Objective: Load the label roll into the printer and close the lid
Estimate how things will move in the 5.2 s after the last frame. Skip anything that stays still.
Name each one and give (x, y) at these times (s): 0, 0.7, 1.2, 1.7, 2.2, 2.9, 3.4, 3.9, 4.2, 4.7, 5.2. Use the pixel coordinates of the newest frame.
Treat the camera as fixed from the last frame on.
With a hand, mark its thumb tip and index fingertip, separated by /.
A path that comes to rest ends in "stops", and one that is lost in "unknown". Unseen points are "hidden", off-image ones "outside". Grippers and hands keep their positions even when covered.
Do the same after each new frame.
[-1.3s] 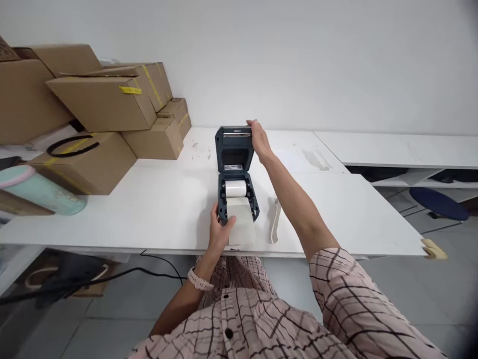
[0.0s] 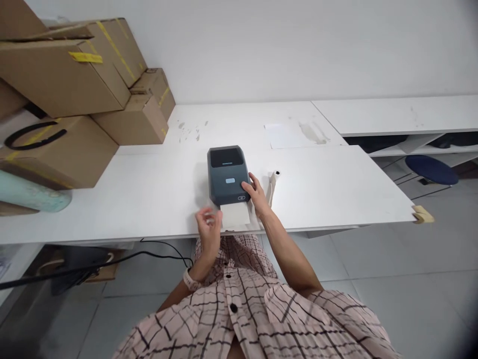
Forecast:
dark blue-gray label printer: (228, 176) (225, 175) (227, 176) (226, 165) (227, 158) stops
large white label roll: hidden hidden hidden (226, 171) (225, 169) (245, 150) (255, 156) stops
small white label roll: (276, 177) (276, 177) (276, 177) (276, 177) (276, 177) (276, 177) (276, 177) (269, 175) (225, 166) (222, 179) (220, 179)
left hand: (219, 207)/(210, 204) (207, 201)/(206, 197) (211, 193)/(207, 182) (205, 162)/(202, 153) (215, 178)/(212, 171) (214, 178)/(212, 171) (215, 178)/(212, 171) (215, 178)/(212, 171) (215, 178)/(212, 171) (216, 178)/(212, 171) (218, 175)/(212, 171)
right hand: (243, 181)/(249, 171) (224, 191)/(220, 177) (246, 194)/(250, 179) (247, 134)/(248, 119) (216, 156)/(211, 136) (247, 164)/(235, 132) (257, 161)/(257, 140) (265, 179)/(257, 173) (229, 171)/(220, 164) (225, 180)/(219, 177) (224, 200)/(215, 194)

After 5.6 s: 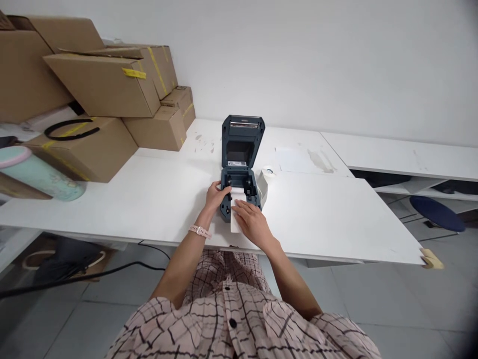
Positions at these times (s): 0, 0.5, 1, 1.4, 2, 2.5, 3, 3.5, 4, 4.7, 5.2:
dark blue-gray label printer: (241, 171) (241, 170) (241, 171) (242, 175) (242, 190) (241, 189) (242, 190) (241, 188) (245, 183) (241, 172) (241, 172)
small white label roll: (238, 193) (239, 193) (240, 193) (240, 193) hidden hidden hidden hidden (240, 192) (239, 189) (293, 197)
left hand: (230, 187)/(224, 183) (231, 187)/(223, 182) (241, 214)/(222, 197) (244, 219)/(221, 200) (234, 196)/(224, 189) (235, 202)/(225, 193) (248, 223)/(241, 235) (225, 209)/(220, 197) (226, 181)/(217, 167) (226, 191)/(222, 171) (225, 190)/(221, 173)
right hand: (237, 215)/(229, 207) (238, 216)/(230, 208) (268, 146)/(271, 128) (270, 120)/(257, 118) (254, 198)/(266, 182) (254, 200)/(261, 189) (255, 200)/(264, 186) (242, 208)/(243, 193) (273, 158)/(273, 144) (238, 189)/(233, 190) (290, 204)/(281, 192)

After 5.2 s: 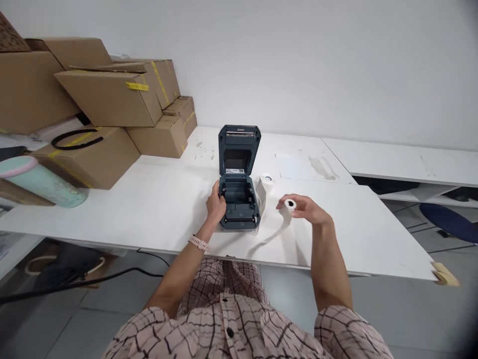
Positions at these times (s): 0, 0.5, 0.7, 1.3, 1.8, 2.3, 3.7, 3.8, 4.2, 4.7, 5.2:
dark blue-gray label printer: (239, 179) (238, 180) (237, 179) (239, 180) (238, 177) (238, 177) (238, 180) (238, 180) (239, 196) stops
large white label roll: (266, 183) (266, 183) (266, 183) (270, 179) (233, 188) (234, 192) (237, 193) (236, 193) hidden hidden hidden
left hand: (222, 197)/(218, 180) (221, 198)/(219, 180) (221, 197)/(217, 179) (222, 196)/(216, 180) (222, 196)/(214, 180) (221, 197)/(216, 180) (236, 222)/(219, 207) (236, 222)/(219, 207) (217, 212)/(209, 203) (226, 209)/(217, 202) (230, 211)/(222, 201)
right hand: (287, 213)/(278, 201) (285, 213)/(279, 202) (290, 196)/(284, 183) (268, 180)/(261, 174) (235, 201)/(231, 188) (235, 219)/(230, 208) (261, 128)/(256, 121) (262, 125)/(251, 121) (261, 194)/(253, 187) (255, 206)/(258, 198) (255, 207)/(257, 200)

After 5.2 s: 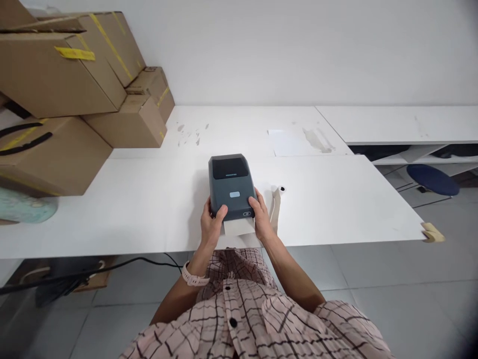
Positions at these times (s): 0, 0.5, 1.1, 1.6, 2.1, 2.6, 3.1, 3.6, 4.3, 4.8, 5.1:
dark blue-gray label printer: (231, 186) (232, 187) (232, 191) (231, 189) (232, 191) (233, 188) (229, 168) stops
large white label roll: hidden hidden hidden hidden hidden hidden (230, 180) (227, 181) (266, 170) (264, 174) (264, 174)
small white label roll: (281, 191) (281, 191) (281, 191) (281, 191) (281, 191) (281, 191) (281, 191) (281, 191) (281, 191) (282, 197) (256, 185)
left hand: (224, 205)/(214, 194) (225, 209)/(214, 196) (233, 226)/(228, 239) (216, 206)/(210, 193) (210, 207)/(208, 194) (202, 197)/(207, 183) (216, 190)/(212, 180) stops
right hand: (250, 197)/(252, 187) (251, 199)/(253, 187) (247, 202)/(246, 189) (227, 216)/(226, 203) (255, 201)/(254, 186) (263, 189)/(257, 176) (239, 106)/(252, 92) (229, 192)/(218, 169) (263, 175)/(262, 157) (281, 202)/(275, 191) (254, 191)/(243, 179)

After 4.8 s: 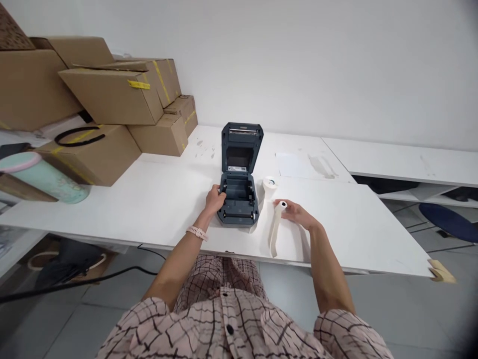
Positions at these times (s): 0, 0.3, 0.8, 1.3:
small white label roll: (282, 207) (258, 191) (228, 197) (225, 199)
right hand: (282, 214)/(277, 204) (257, 197)/(249, 187) (235, 197)/(228, 191) (241, 216)/(228, 209)

